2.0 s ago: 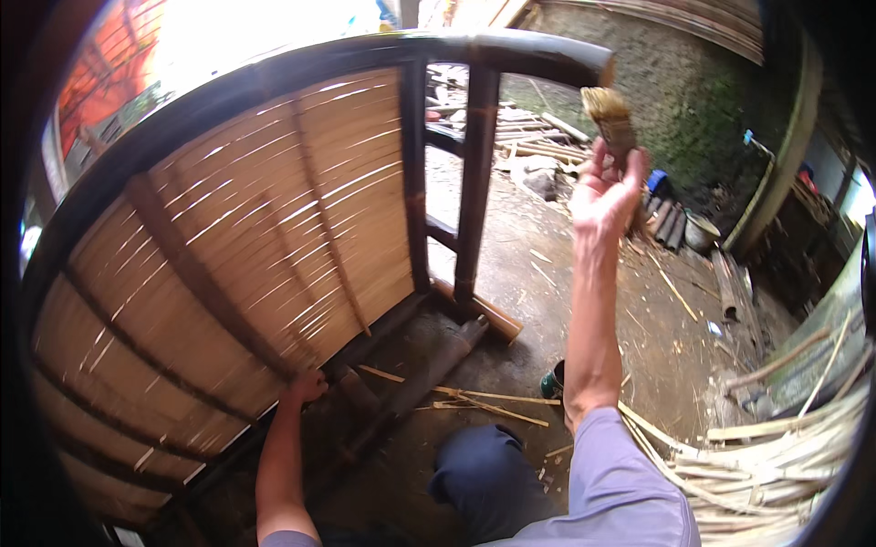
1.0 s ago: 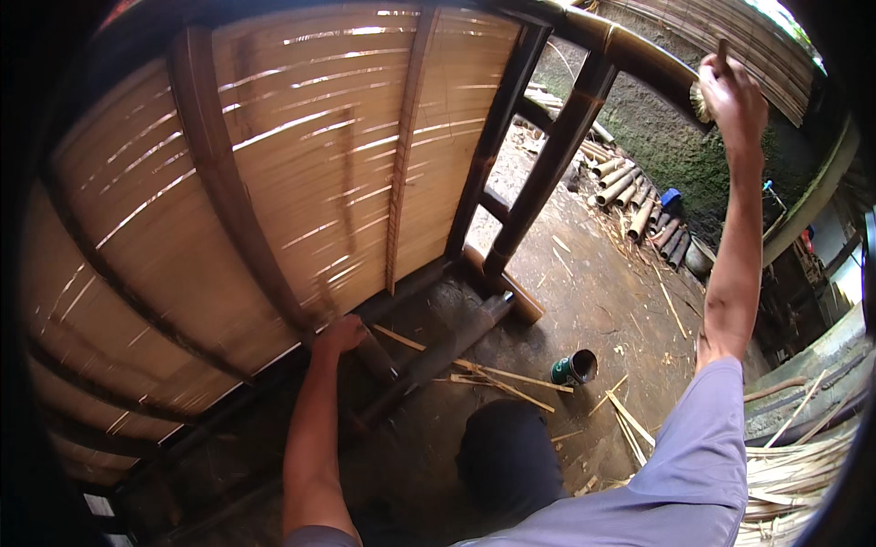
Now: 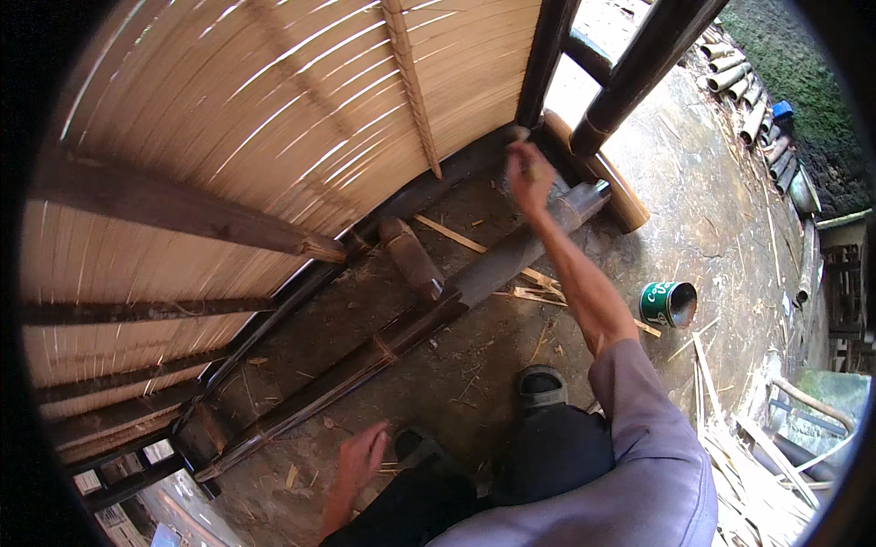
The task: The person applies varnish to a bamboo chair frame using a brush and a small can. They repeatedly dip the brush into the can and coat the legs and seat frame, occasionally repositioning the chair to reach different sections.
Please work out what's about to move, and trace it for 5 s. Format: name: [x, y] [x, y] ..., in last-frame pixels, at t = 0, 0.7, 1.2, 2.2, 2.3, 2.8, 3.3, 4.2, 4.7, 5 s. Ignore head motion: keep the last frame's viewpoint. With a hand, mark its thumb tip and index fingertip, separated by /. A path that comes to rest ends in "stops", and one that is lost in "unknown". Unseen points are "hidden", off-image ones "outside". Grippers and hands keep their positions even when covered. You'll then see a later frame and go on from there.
wooden-handled paintbrush: [524, 153] [562, 146] [492, 222] [397, 242] [404, 272] [394, 297] [431, 231] [445, 235] [567, 171] [583, 201]
left hand: [383, 438]/[383, 425] [420, 437]/[414, 428] [425, 437]/[420, 431] [431, 429]/[425, 425] [432, 430]/[427, 426] [431, 429]/[427, 424] [430, 429]/[427, 424] [425, 431]/[422, 426] stops
right hand: [512, 156]/[510, 150] [560, 136]/[560, 132] [467, 199]/[477, 195] [406, 246]/[401, 252] [412, 284]/[411, 286] [400, 290]/[395, 287] [424, 233]/[425, 231] [457, 252]/[449, 247] [564, 177]/[568, 177] [578, 195]/[573, 196]

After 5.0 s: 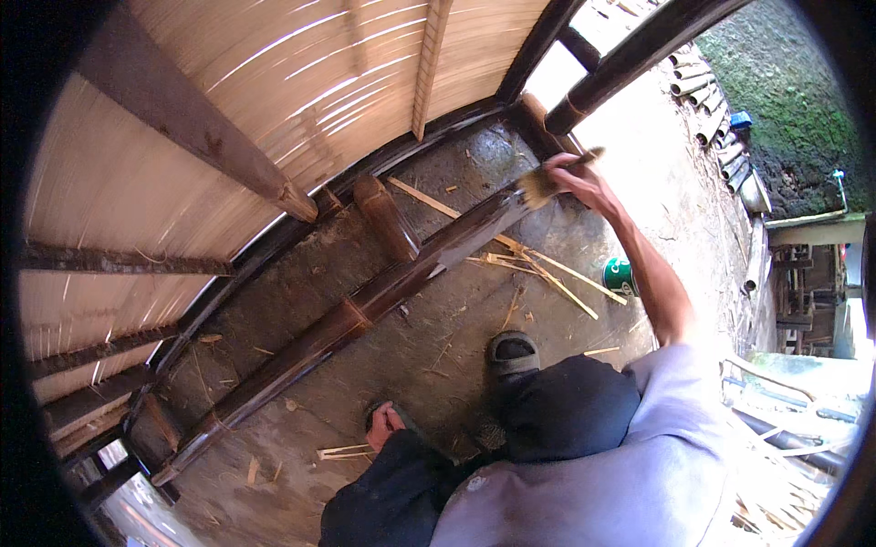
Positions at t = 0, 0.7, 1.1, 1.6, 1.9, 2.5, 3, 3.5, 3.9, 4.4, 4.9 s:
wooden-handled paintbrush: [558, 175] [588, 212] [502, 274] [527, 264] [496, 251] [540, 226] [506, 193] [559, 167] [379, 304] [413, 227] [381, 167]
right hand: [554, 169]/[549, 170] [583, 201]/[582, 198] [498, 261]/[498, 258] [503, 261]/[505, 254] [503, 254]/[493, 251] [519, 244]/[517, 236] [488, 198]/[488, 193] [551, 172]/[547, 170] [378, 314]/[367, 306] [411, 239]/[398, 234] [378, 176]/[367, 173]

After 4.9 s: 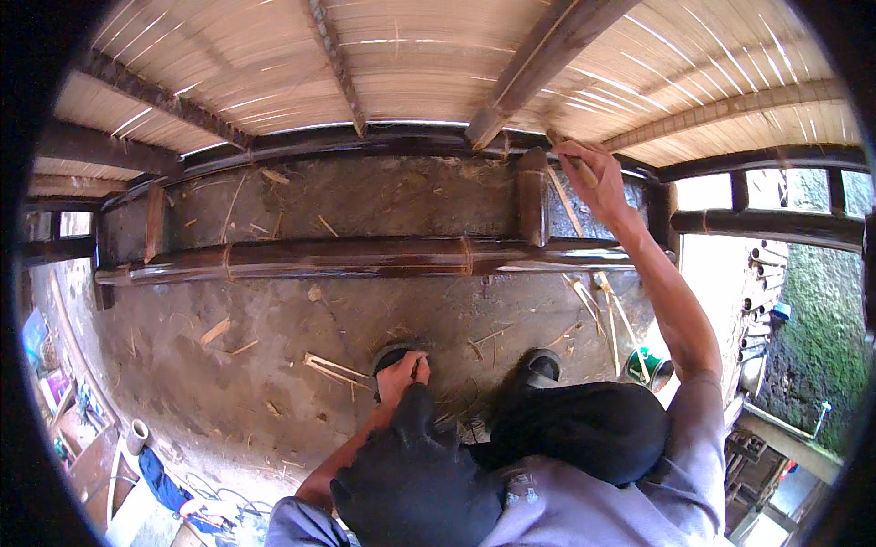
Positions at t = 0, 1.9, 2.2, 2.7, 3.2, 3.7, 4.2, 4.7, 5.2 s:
wooden-handled paintbrush: [572, 157] [672, 278] [705, 258] [679, 233] [745, 216] [837, 198] [862, 286] [716, 242] [729, 241]
left hand: [426, 361]/[423, 355] [405, 358]/[403, 352] [395, 351]/[392, 343] [395, 341]/[390, 338] [399, 338]/[392, 337] [409, 333]/[400, 335] [391, 337]/[377, 341] [422, 342]/[448, 348] [511, 372]/[518, 366]
right hand: [564, 161]/[557, 152] [663, 279]/[663, 270] [697, 264]/[697, 254] [681, 233]/[683, 224] [745, 206]/[749, 205] [836, 190]/[843, 188] unknown

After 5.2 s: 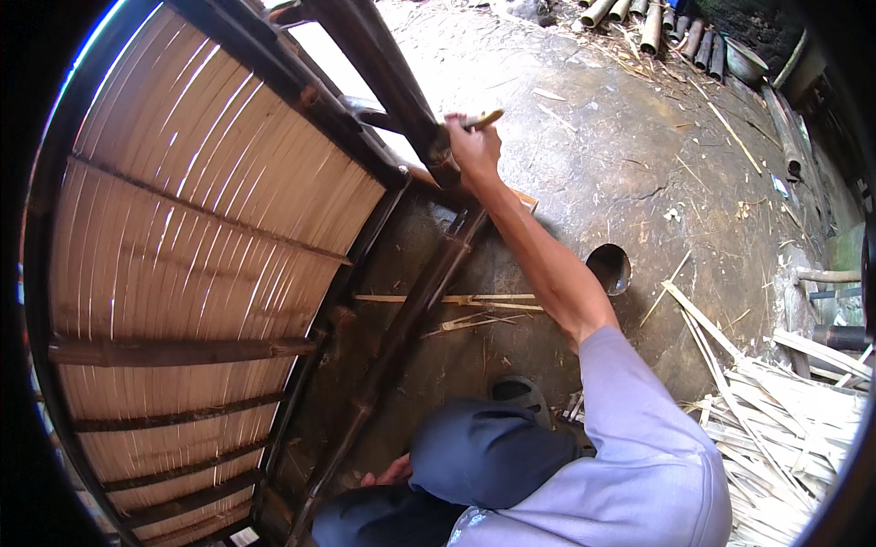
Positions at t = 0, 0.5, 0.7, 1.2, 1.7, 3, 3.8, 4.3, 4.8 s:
wooden-handled paintbrush: [468, 127] outside outside outside [497, 140] [760, 314] [728, 346] [713, 418] outside
small green varnish can: [608, 269] [608, 269] [608, 269] [608, 269] [608, 269] [608, 269] [606, 242] [704, 262] hidden
left hand: [374, 455]/[416, 436] [433, 403]/[460, 384] [455, 379]/[476, 368] [461, 394]/[470, 374] [458, 403]/[457, 386] [566, 281]/[575, 235] [594, 274]/[575, 195] [691, 365]/[588, 159] unknown
right hand: [460, 117]/[463, 115] outside outside outside [487, 139]/[486, 137] [758, 306]/[760, 285] [710, 328]/[722, 309] [715, 405]/[721, 397] [769, 530]/[752, 541]

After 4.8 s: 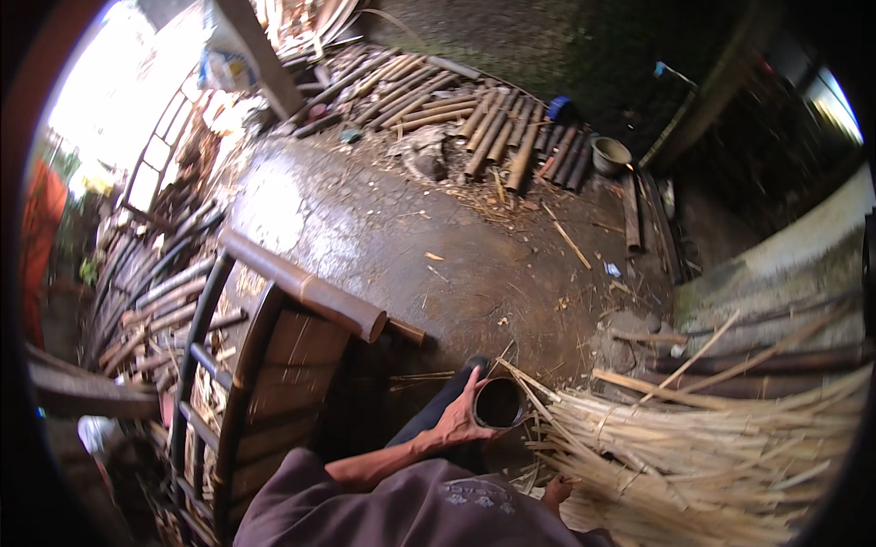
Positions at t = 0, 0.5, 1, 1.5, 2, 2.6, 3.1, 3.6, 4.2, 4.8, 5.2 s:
wooden-handled paintbrush: [558, 484] [523, 368] [471, 223] [427, 116] [306, 118] [292, 146] [313, 167] [332, 201] [336, 234] [342, 247] [343, 249]
small green varnish can: [498, 405] [502, 247] [433, 139] [383, 141] [325, 163] [319, 185] [344, 202] [349, 246] stops
left hand: [497, 433]/[473, 367] [512, 288]/[470, 231] [463, 167]/[405, 152] [416, 154]/[363, 172] [361, 167]/[317, 203] [348, 180]/[325, 229] [366, 194]/[353, 236] [366, 240]/[352, 269] [359, 243]/[347, 270] [368, 285]/[350, 293] [391, 297]/[378, 304]
right hand: [565, 472]/[560, 479] [599, 363]/[602, 364] [567, 200]/[578, 205] [426, 107]/[426, 106] [306, 122]/[295, 130] [293, 152]/[283, 161] [308, 167]/[307, 171] [329, 203]/[327, 203] [337, 239]/[333, 242] [345, 251]/[341, 255] [347, 252]/[342, 256]

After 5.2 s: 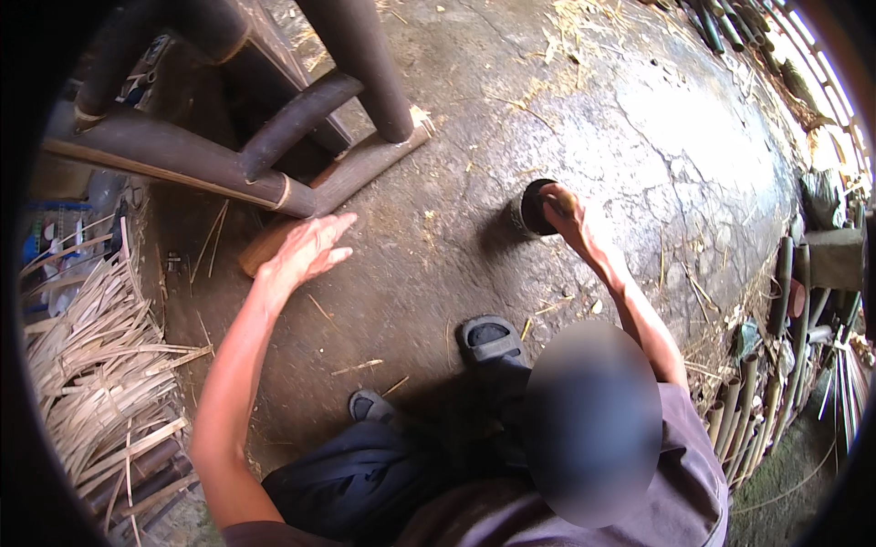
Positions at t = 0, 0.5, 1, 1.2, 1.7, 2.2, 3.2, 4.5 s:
wooden-handled paintbrush: [560, 204] [607, 197] hidden outside [406, 69] [407, 176] [315, 50] hidden
left hand: [348, 254]/[352, 215] [297, 281]/[288, 279] [232, 247]/[228, 238] [225, 265]/[220, 256] [223, 304]/[219, 298] [221, 278]/[217, 269] [263, 249]/[259, 233] [252, 270]/[248, 250]
right hand: [548, 208]/[546, 194] [612, 189]/[609, 178] unknown

